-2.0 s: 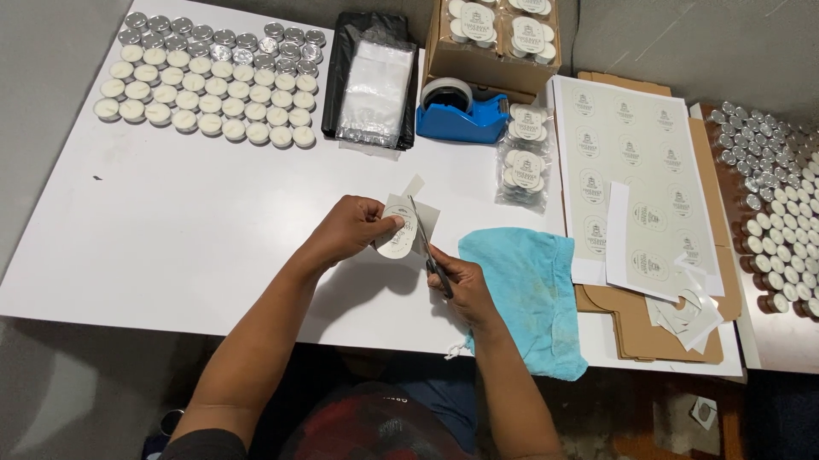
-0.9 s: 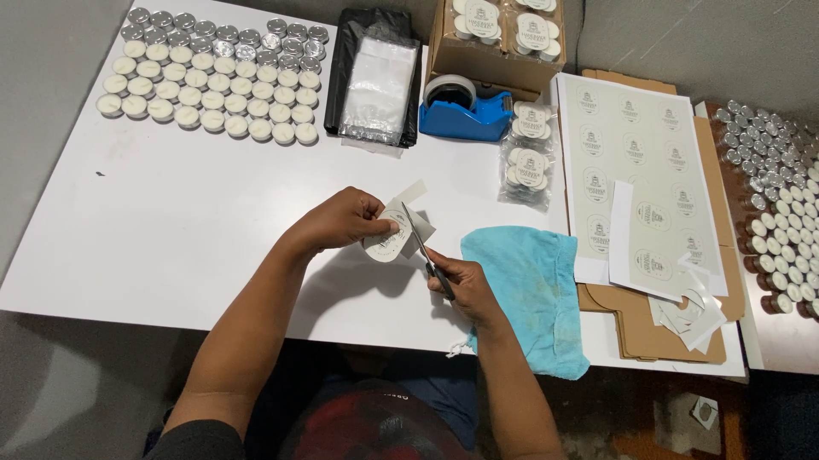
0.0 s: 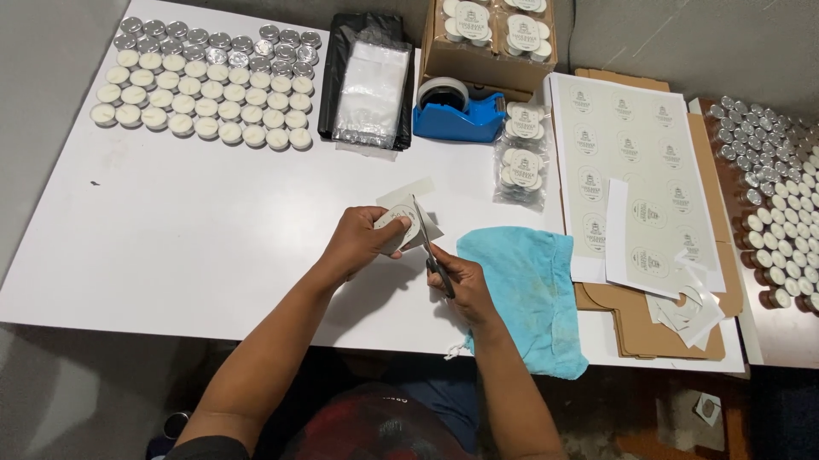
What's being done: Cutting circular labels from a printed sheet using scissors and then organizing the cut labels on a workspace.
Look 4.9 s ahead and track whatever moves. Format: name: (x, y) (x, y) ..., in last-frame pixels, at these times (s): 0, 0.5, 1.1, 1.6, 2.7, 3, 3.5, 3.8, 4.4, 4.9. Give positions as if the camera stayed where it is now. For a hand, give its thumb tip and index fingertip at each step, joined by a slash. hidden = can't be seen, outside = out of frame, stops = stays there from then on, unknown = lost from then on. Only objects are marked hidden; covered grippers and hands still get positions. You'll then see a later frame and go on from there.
oval printed label: (397, 227) (392, 228) (389, 229) (389, 225) (399, 218) (395, 218) (393, 221) (388, 223) (383, 228) (378, 228)
label sheet offcut: (417, 213) (411, 211) (407, 207) (407, 204) (415, 194) (414, 193) (413, 194) (416, 200) (414, 203) (411, 207)
left hand: (408, 223)/(404, 228) (404, 226)/(400, 229) (399, 231)/(395, 232) (402, 226)/(398, 225) (408, 223)/(404, 230) (404, 223)/(401, 228) (402, 229)/(399, 228) (396, 230)/(394, 229) (389, 237)/(387, 237) (384, 236)/(381, 236)

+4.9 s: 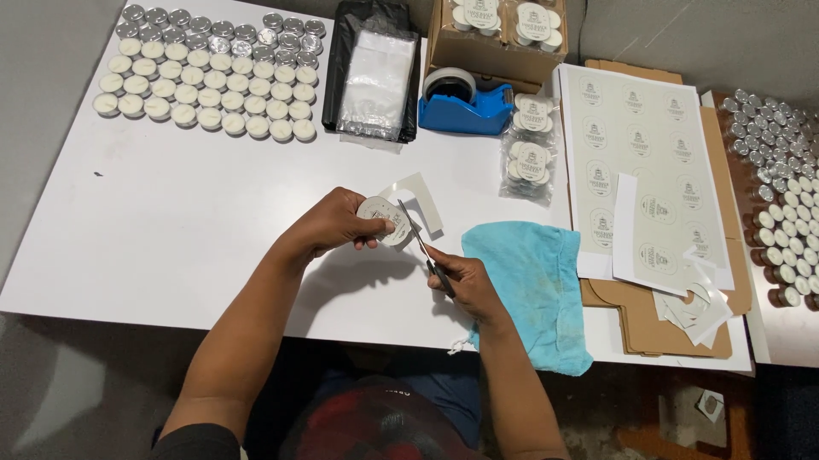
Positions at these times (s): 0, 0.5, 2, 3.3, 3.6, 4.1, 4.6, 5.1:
black-handled scissors: (424, 248) (435, 239) (625, 254) stops
oval printed label: (383, 221) (375, 212) (323, 198) (399, 200) (432, 212) (515, 172) (540, 162) (533, 162)
label sheet offcut: (417, 199) (412, 226) (398, 227) (659, 246) stops
left hand: (389, 229)/(386, 229) (380, 222)/(377, 223) (324, 201)/(319, 191) (384, 195)/(385, 185) (419, 209)/(416, 197) (383, 207)/(383, 192) (291, 174)/(290, 168) (291, 176)/(291, 172)
right hand: (425, 282)/(426, 248) (430, 271)/(436, 239) (423, 245)/(435, 238) (562, 220)/(563, 219) (456, 228)/(452, 215) (526, 185)/(522, 183) (547, 173)/(558, 169) (545, 175)/(555, 170)

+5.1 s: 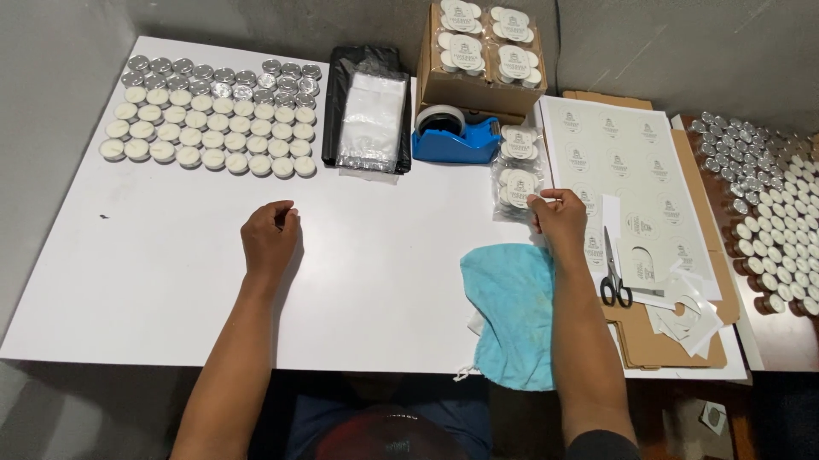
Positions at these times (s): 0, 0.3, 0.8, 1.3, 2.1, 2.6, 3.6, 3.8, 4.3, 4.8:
turquoise cloth pouch: (517, 313) (517, 313) (517, 314) (510, 311) (451, 286) stops
white tealight candle: (305, 166) (305, 166) (306, 167) (313, 173) (398, 234) (397, 249) (395, 249) hidden hidden hidden
left hand: (289, 212)/(289, 208) (291, 213)/(291, 210) (311, 180)/(294, 169) (320, 178)/(299, 171) (399, 243)/(401, 228) (401, 262)/(403, 252) (400, 262)/(400, 252) (406, 256)/(406, 249) (411, 252)/(412, 242) (409, 246)/(410, 232)
right hand: (531, 201)/(540, 196) (506, 226)/(512, 220) (481, 284)/(474, 272) (487, 275)/(487, 256) (435, 239)/(423, 225) (404, 263)/(401, 249) (403, 264)/(398, 249) (395, 270)/(394, 234) (412, 258)/(401, 239) (412, 251)/(407, 224)

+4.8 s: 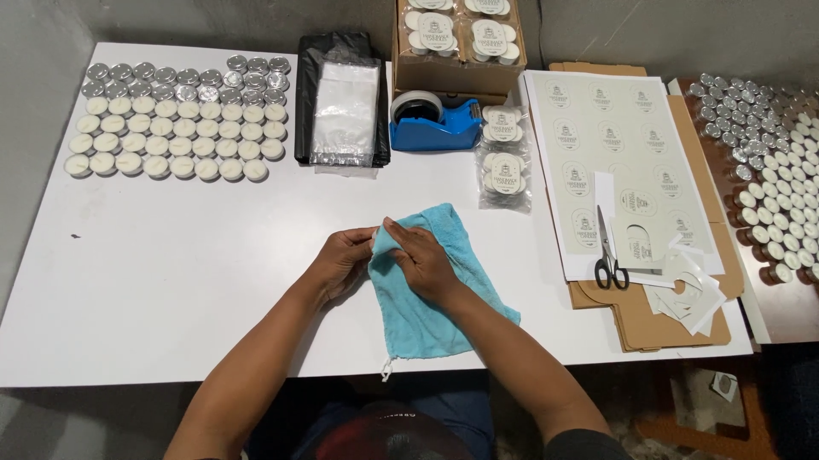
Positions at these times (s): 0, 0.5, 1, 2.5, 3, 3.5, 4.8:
turquoise cloth pouch: (436, 284) (472, 301) (519, 311) (519, 310) (519, 311) (502, 304) (443, 281)
white tealight candle: hidden (389, 212) (427, 173) (453, 167) stops
white tealight candle: (255, 170) (255, 170) (255, 170) (255, 170) (257, 169) (271, 179) hidden
left hand: (387, 243)/(389, 228) (392, 226)/(384, 200) (429, 183)/(418, 154) (283, 189)/(264, 176) (265, 171)/(242, 164) (278, 182)/(258, 172) (386, 246)/(387, 242)
right hand: (392, 248)/(384, 220) (428, 273)/(423, 246) (485, 271)/(488, 261) (484, 271)/(486, 260) (484, 273)/(484, 261) (455, 273)/(447, 261) (382, 259)/(381, 230)

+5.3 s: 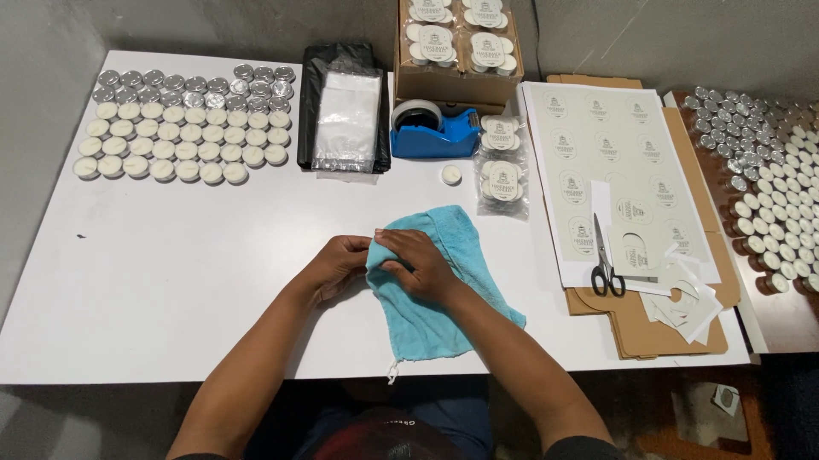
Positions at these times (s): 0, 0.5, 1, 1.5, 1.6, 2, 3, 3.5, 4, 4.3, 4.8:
turquoise cloth pouch: (440, 285) (441, 283) (440, 285) (466, 304) (485, 309) (522, 315) stops
white tealight candle: hidden hidden hidden (392, 216) (399, 204) (417, 179) (425, 174) stops
white tealight candle: (235, 172) (235, 172) (235, 172) (235, 172) (235, 172) (235, 172) (235, 172) (235, 172) (237, 174) (239, 174) (255, 190)
left hand: (384, 251)/(386, 248) (381, 241)/(384, 234) (384, 250)/(383, 242) (395, 228)/(387, 209) (402, 215)/(394, 195) (415, 187)/(409, 165) (398, 210)/(386, 190) (300, 228)/(292, 220) (246, 182)/(225, 165) (250, 178)/(230, 168) (266, 192)/(247, 184)
right hand: (381, 265)/(376, 238) (387, 253)/(387, 226) (384, 257)/(380, 226) (411, 284)/(406, 259) (431, 285)/(428, 261) (479, 278)/(481, 255) (482, 275)/(484, 257) stops

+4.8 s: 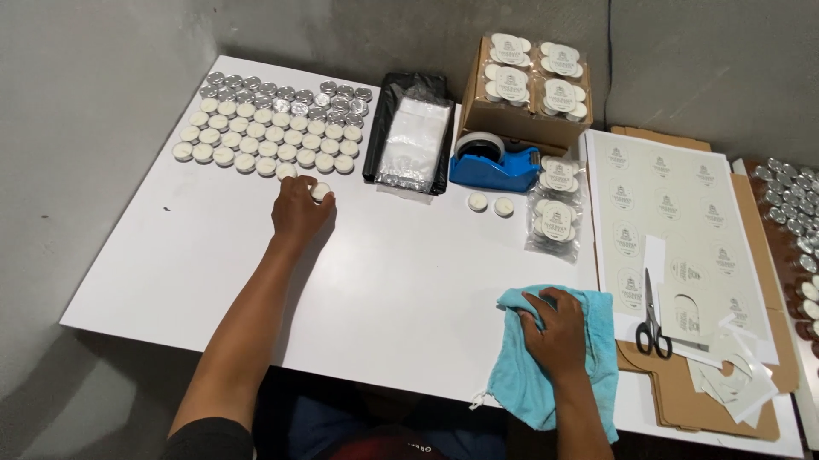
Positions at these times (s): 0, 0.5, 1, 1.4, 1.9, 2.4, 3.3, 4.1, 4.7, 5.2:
turquoise cloth pouch: (555, 358) (547, 353) (508, 325) (489, 312) stops
white tealight candle: (320, 192) (377, 220) (430, 245) hidden hidden hidden hidden hidden hidden hidden
left hand: (329, 196)/(313, 185) (382, 226)/(371, 211) (434, 260)/(426, 244) (442, 258)/(438, 249) (443, 274)/(439, 264) (434, 274)/(434, 266) (437, 273)/(438, 269) (441, 261)/(440, 251) (441, 272)/(440, 271) (442, 263)/(443, 256)
right hand: (523, 311)/(525, 295) (509, 311)/(508, 292) (478, 275)/(470, 262) (447, 263)/(444, 242) (439, 276)/(436, 260) (430, 281)/(434, 252) (430, 284)/(435, 250) (443, 274)/(447, 251) (436, 282)/(441, 250) (446, 278)/(448, 251)

